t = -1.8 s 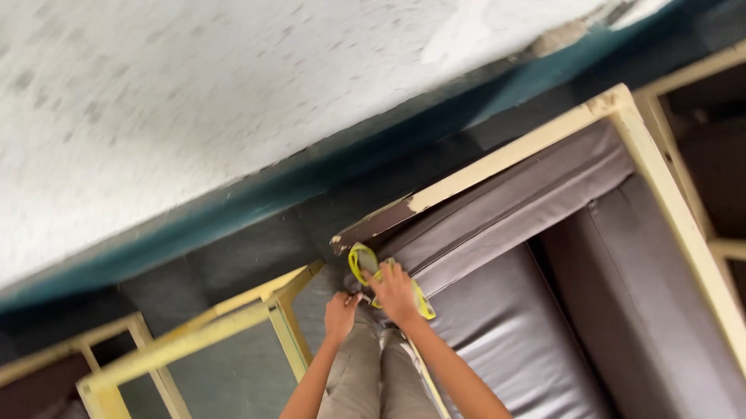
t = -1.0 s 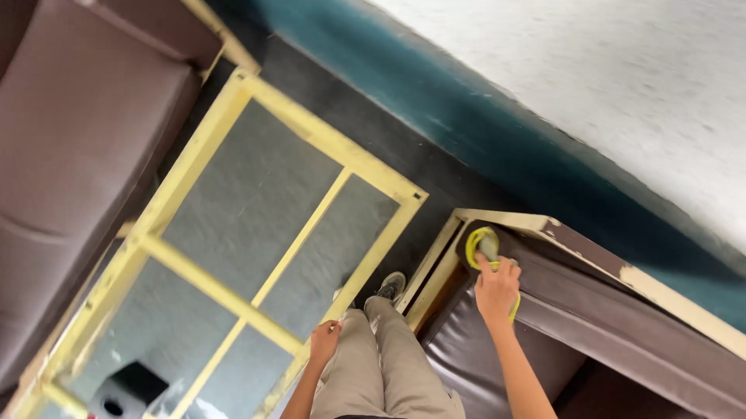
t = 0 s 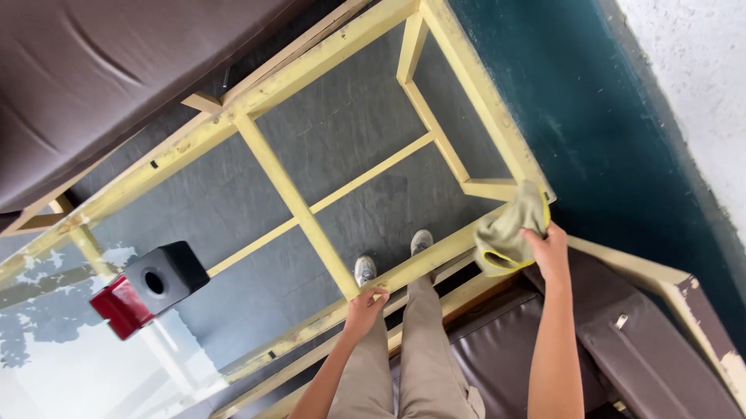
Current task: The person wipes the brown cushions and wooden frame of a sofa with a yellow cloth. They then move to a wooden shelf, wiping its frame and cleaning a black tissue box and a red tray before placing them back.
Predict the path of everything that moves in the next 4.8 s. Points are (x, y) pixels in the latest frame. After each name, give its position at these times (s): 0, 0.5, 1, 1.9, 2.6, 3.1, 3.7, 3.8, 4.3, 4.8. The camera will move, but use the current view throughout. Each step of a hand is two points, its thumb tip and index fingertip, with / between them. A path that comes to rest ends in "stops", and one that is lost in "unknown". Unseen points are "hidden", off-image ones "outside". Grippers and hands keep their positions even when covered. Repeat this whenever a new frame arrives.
yellow-edged cloth: (511, 230) (525, 174) (483, 196) (486, 189) (356, 227) (427, 172) (389, 180) (335, 208) (487, 126) (410, 146)
left hand: (388, 296)/(389, 295) (392, 315)/(394, 320) (382, 342)/(384, 346) (319, 315)/(300, 300) (318, 298)/(297, 283) (315, 297)/(299, 284) (287, 290)/(271, 279) (283, 281)/(266, 271) (282, 275)/(264, 266) (278, 275)/(257, 267)
right hand: (518, 230)/(526, 221) (511, 183)/(513, 166) (473, 206)/(481, 186) (477, 191)/(487, 181) (351, 232)/(362, 216) (413, 172)/(432, 163) (384, 188)/(382, 178) (328, 217)/(333, 208) (474, 134)/(484, 120) (402, 154)/(411, 138)

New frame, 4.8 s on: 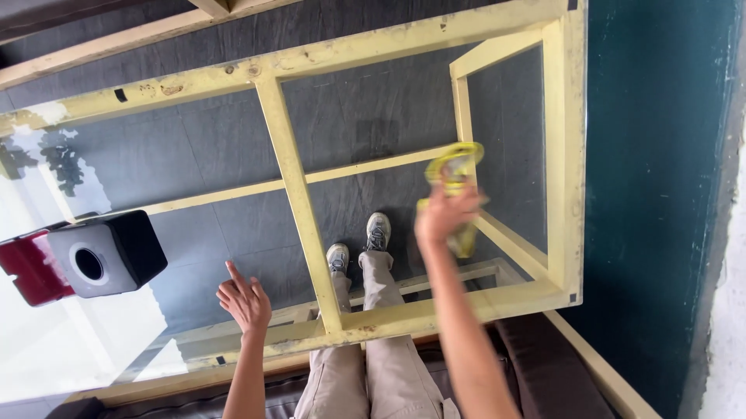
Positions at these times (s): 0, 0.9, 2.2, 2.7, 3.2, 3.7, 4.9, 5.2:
yellow-edged cloth: (452, 186) (555, 115) (268, 89) (535, 32) (560, 107) (296, 203) (167, 356) (328, 327)
left hand: (251, 279)/(228, 263) (253, 280)/(226, 264) (256, 284)/(230, 268) (256, 283)/(231, 267) (257, 281)/(231, 265) (149, 277)/(73, 281) (150, 252)/(63, 250) (141, 250)/(72, 245)
right hand: (439, 189)/(458, 179) (535, 123)/(557, 105) (269, 102)/(281, 74) (527, 28)/(546, 27) (549, 117)/(568, 88) (303, 218)/(300, 205) (177, 366)/(168, 358) (319, 330)/(344, 324)

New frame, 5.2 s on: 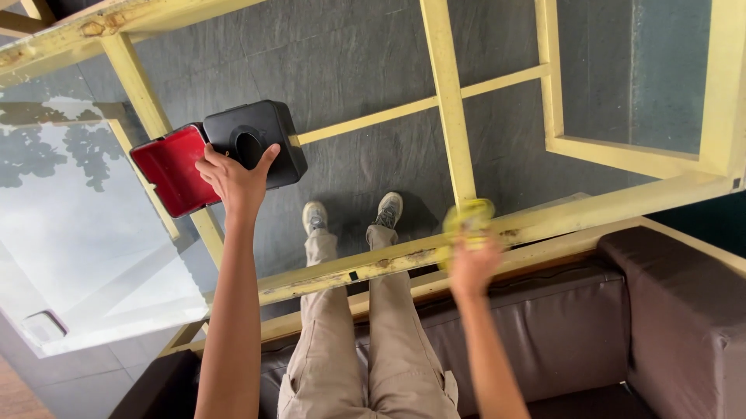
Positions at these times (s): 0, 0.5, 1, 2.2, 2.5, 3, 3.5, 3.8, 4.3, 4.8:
yellow-edged cloth: (469, 229) (389, 227) (316, 245) (461, 234) (315, 239) (516, 140) (395, 15) (375, 27) stops
red square tray: (175, 171) (175, 171) (175, 171) (209, 165) (185, 168) (189, 170) (207, 173) (222, 178) (208, 178) (116, 200)
left hand: (280, 150)/(210, 148) (189, 240)/(192, 249) (152, 259)/(156, 272) (175, 170)/(186, 174) (178, 165)/(162, 152) (286, 194)/(250, 165) (185, 186)/(169, 183) (199, 182)/(194, 180) (188, 187)/(191, 189) (97, 206)/(100, 216)
right hand: (451, 238)/(477, 232) (374, 228)/(402, 226) (314, 256)/(329, 237) (427, 235)/(445, 223) (316, 257)/(332, 245) (500, 146)/(516, 125) (385, 35)/outside (308, 99)/(296, 71) (233, 195)/(248, 195) (159, 208)/(170, 211)

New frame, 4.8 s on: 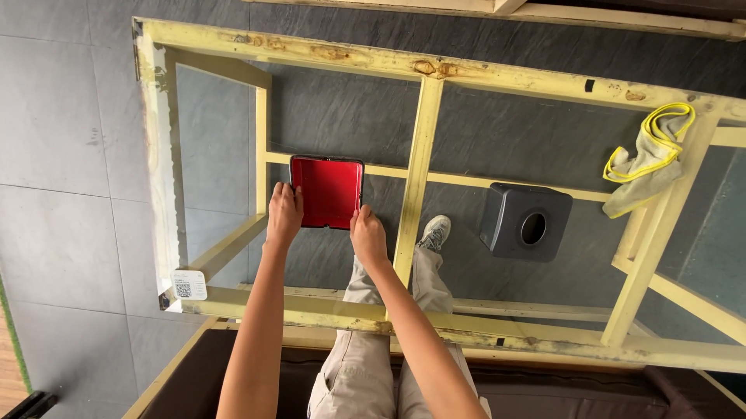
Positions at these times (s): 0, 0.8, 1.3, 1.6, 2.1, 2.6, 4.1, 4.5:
yellow-edged cloth: (648, 161) (648, 161) (648, 161) (648, 161) (590, 114) (492, 85) (381, 249) (574, 287)
black tissue box: (526, 222) (501, 226) (304, 276) (300, 270) stops
left hand: (299, 188)/(295, 197) (479, 235)/(458, 219) (281, 288)/(275, 287) (266, 283)/(269, 286) (243, 323)/(242, 316) (241, 305)/(233, 301) (218, 293)/(219, 284) (229, 281)/(232, 272)
right hand: (355, 212)/(359, 217) (533, 238)/(523, 238) (340, 285)/(337, 267) (397, 256)/(392, 249) (570, 135)/(597, 115) (503, 98)/(508, 86) (384, 261)/(380, 244) (570, 284)/(584, 278)

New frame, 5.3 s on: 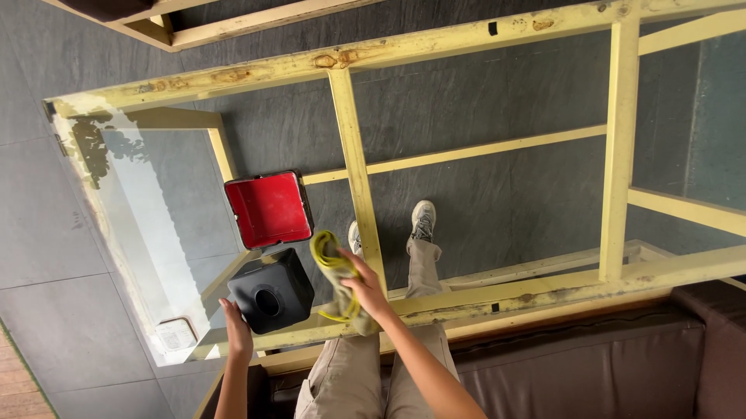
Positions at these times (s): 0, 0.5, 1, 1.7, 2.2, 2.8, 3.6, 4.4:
yellow-edged cloth: (339, 277) (394, 250) (470, 199) (456, 176) (460, 189) (471, 225) (445, 218) (448, 228)
black tissue box: (270, 291) (360, 268) (428, 208) (430, 202) (424, 202) (435, 201) (402, 208) (400, 214)
left hand: (222, 301)/(238, 289) (330, 263)/(337, 267) (403, 208)/(394, 197) (417, 201)/(393, 184) (416, 201)/(393, 183) (419, 201)/(397, 183) (414, 206)/(361, 202) (277, 348)/(260, 384)
right hand: (342, 281)/(337, 252) (369, 286)/(394, 231) (445, 213)/(475, 170) (446, 189)/(438, 161) (448, 208)/(445, 183) (477, 197)/(471, 201) (432, 204)/(435, 185) (442, 211)/(438, 194)

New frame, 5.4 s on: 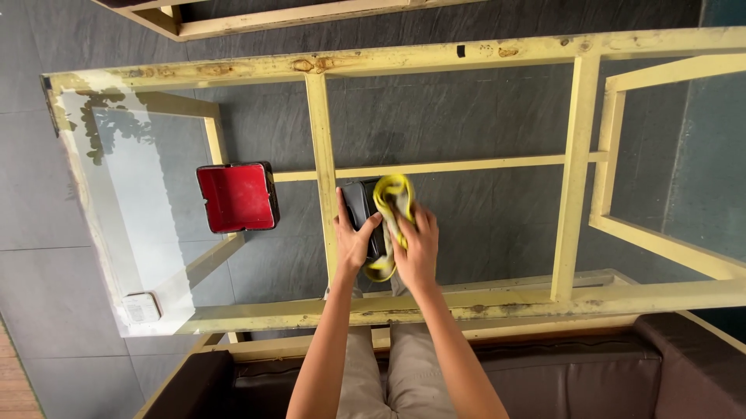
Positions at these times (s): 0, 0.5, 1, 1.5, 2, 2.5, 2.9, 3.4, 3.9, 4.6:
yellow-edged cloth: (390, 221) (445, 218) (455, 234) (451, 225) (418, 276) (462, 267) (431, 283) (465, 235) (409, 255) (510, 249)
black tissue box: (364, 215) (411, 240) (421, 260) (423, 247) (387, 199) (409, 215) (402, 218) (407, 209) (398, 201) (486, 204)
left hand: (383, 216)/(336, 190) (402, 256)/(377, 189) (417, 300)/(406, 207) (418, 292)/(383, 200) (427, 240)/(333, 196) (395, 260)/(331, 187) (393, 228)/(345, 204) (400, 211)/(351, 210) (383, 211)/(349, 197) (463, 190)/(444, 167)
right hand: (392, 225)/(394, 212) (425, 187)/(422, 179) (425, 219)/(422, 229) (430, 203)/(434, 210) (440, 232)/(443, 230) (423, 261)/(429, 251) (419, 270)/(426, 256) (465, 213)/(470, 203) (400, 247)/(399, 224) (514, 229)/(529, 218)

